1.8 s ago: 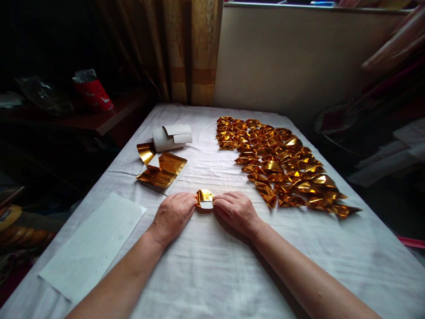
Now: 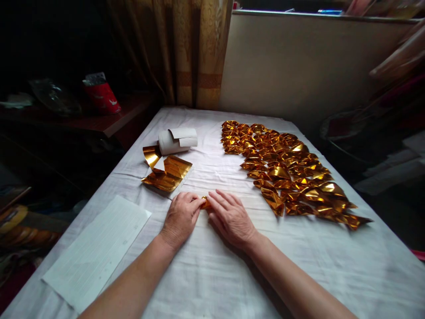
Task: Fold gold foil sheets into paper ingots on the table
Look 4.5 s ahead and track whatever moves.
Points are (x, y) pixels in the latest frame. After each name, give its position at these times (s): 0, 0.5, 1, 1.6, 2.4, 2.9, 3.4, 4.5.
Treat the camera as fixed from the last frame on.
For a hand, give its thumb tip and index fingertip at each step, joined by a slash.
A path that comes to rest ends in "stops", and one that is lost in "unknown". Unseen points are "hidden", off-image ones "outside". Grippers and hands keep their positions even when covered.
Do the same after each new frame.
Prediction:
folded gold foil ingot: (207, 203) (207, 202) (207, 200) (212, 202) (211, 189) (216, 178) (218, 177) (214, 175)
left hand: (200, 206)/(206, 202) (197, 206)/(204, 202) (208, 220)/(219, 206) (202, 213)/(208, 203) (202, 188)/(203, 191) (208, 174)/(206, 181) (209, 177)/(208, 180) (205, 177)/(205, 174)
right hand: (212, 212)/(207, 197) (211, 217)/(211, 197) (210, 217)/(212, 196) (213, 217)/(216, 196) (222, 189)/(217, 193) (225, 175)/(222, 182) (226, 178)/(223, 179) (225, 177)/(220, 176)

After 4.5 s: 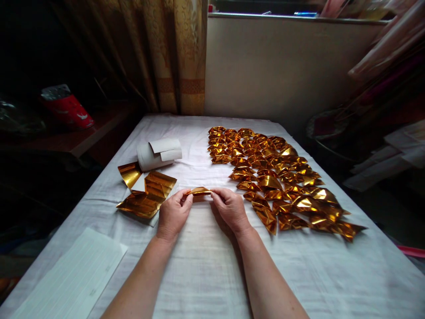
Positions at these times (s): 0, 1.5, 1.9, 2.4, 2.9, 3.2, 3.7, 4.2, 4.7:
folded gold foil ingot: (201, 191) (196, 195) (197, 197) (194, 198) (197, 196) (198, 196) (213, 172) (221, 166) (222, 168)
right hand: (213, 194)/(208, 192) (209, 196)/(205, 201) (209, 195)/(205, 200) (205, 199)/(201, 204) (209, 196)/(206, 196) (210, 197)/(209, 200) (225, 171)/(225, 176) (232, 163)/(232, 168) (223, 174)/(221, 177)

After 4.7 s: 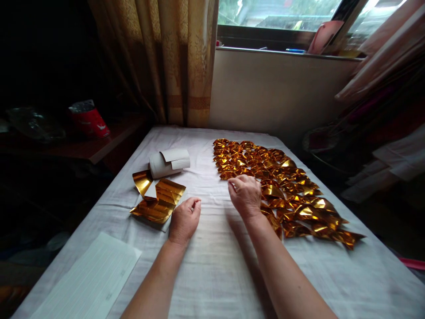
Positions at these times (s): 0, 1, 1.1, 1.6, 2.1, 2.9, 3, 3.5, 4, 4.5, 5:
gold foil sheet with white backing: (151, 211) (149, 204) (148, 205) (183, 192) (208, 210) (205, 216) (207, 216) (211, 222) stops
left hand: (198, 203)/(201, 203) (171, 209)/(170, 214) (170, 208)/(170, 214) (184, 195)/(185, 195) (200, 196)/(196, 190) (194, 201)/(193, 194) (200, 202)/(198, 199) (207, 217)/(206, 221) (202, 217)/(205, 215) (203, 217)/(204, 211) (202, 216)/(203, 217)
right hand: (230, 183)/(228, 185) (224, 218)/(219, 221) (224, 218)/(219, 221) (227, 216)/(223, 205) (234, 211)/(239, 192) (220, 234)/(209, 224) (222, 235)/(211, 227) (220, 223)/(217, 212) (221, 216)/(221, 212) (222, 218)/(221, 216) (222, 218)/(222, 218)

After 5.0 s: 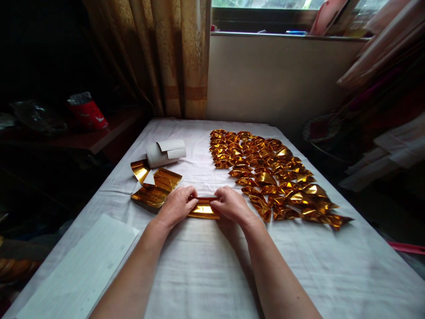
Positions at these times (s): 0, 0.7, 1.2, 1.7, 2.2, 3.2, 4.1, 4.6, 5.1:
left hand: (195, 201)/(197, 201) (197, 196)/(194, 199) (198, 196)/(193, 199) (196, 196)/(194, 200) (195, 197)/(195, 191) (197, 211)/(196, 201) (207, 208)/(196, 198) (195, 213)/(196, 199) (183, 211)/(193, 199)
right hand: (215, 203)/(215, 203) (213, 200)/(214, 203) (213, 197)/(215, 203) (213, 196)/(212, 200) (213, 195)/(214, 198) (205, 210)/(210, 206) (217, 212)/(215, 210) stops

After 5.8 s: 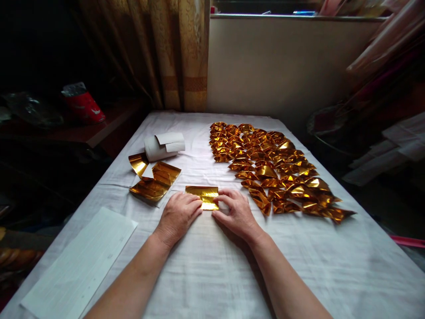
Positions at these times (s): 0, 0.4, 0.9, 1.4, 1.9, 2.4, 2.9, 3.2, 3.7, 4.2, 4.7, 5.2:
left hand: (202, 208)/(203, 204) (199, 204)/(197, 205) (193, 197)/(190, 199) (192, 196)/(189, 198) (192, 196)/(189, 198) (192, 196)/(188, 199) (190, 197)/(189, 197) (206, 211)/(210, 201) (210, 216)/(209, 200) (208, 217)/(209, 200) (206, 216)/(204, 200) (192, 216)/(192, 198)
right hand: (215, 210)/(214, 203) (216, 204)/(214, 204) (216, 197)/(218, 202) (217, 197)/(219, 202) (217, 198)/(216, 196) (216, 197)/(217, 201) stops

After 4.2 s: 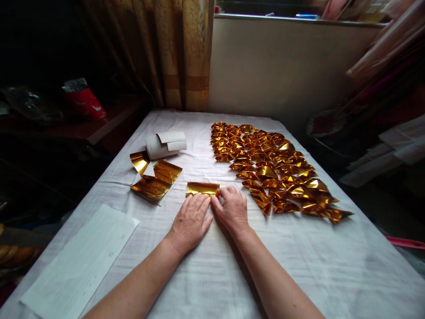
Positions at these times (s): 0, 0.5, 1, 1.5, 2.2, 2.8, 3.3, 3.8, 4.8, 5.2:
gold foil sheet with white backing: (203, 190) (202, 191) (203, 191) (204, 191) (206, 191) (206, 192) (206, 193) (203, 192) (209, 202) (210, 198)
left hand: (210, 216)/(211, 199) (207, 215)/(206, 199) (194, 215)/(193, 197) (193, 214)/(193, 198) (202, 217)/(202, 198) (202, 209)/(205, 196) (203, 210)/(204, 198) (208, 211)/(207, 198) (191, 200)/(195, 195) (193, 202)/(200, 198)
right hand: (213, 196)/(217, 198) (216, 195)/(217, 196) (215, 196)/(213, 195) (210, 213)/(209, 197) (213, 215)/(213, 198) (225, 196)/(224, 185) (223, 198)/(221, 195) (218, 201)/(218, 188) (226, 196)/(229, 175) (222, 198)/(217, 197)

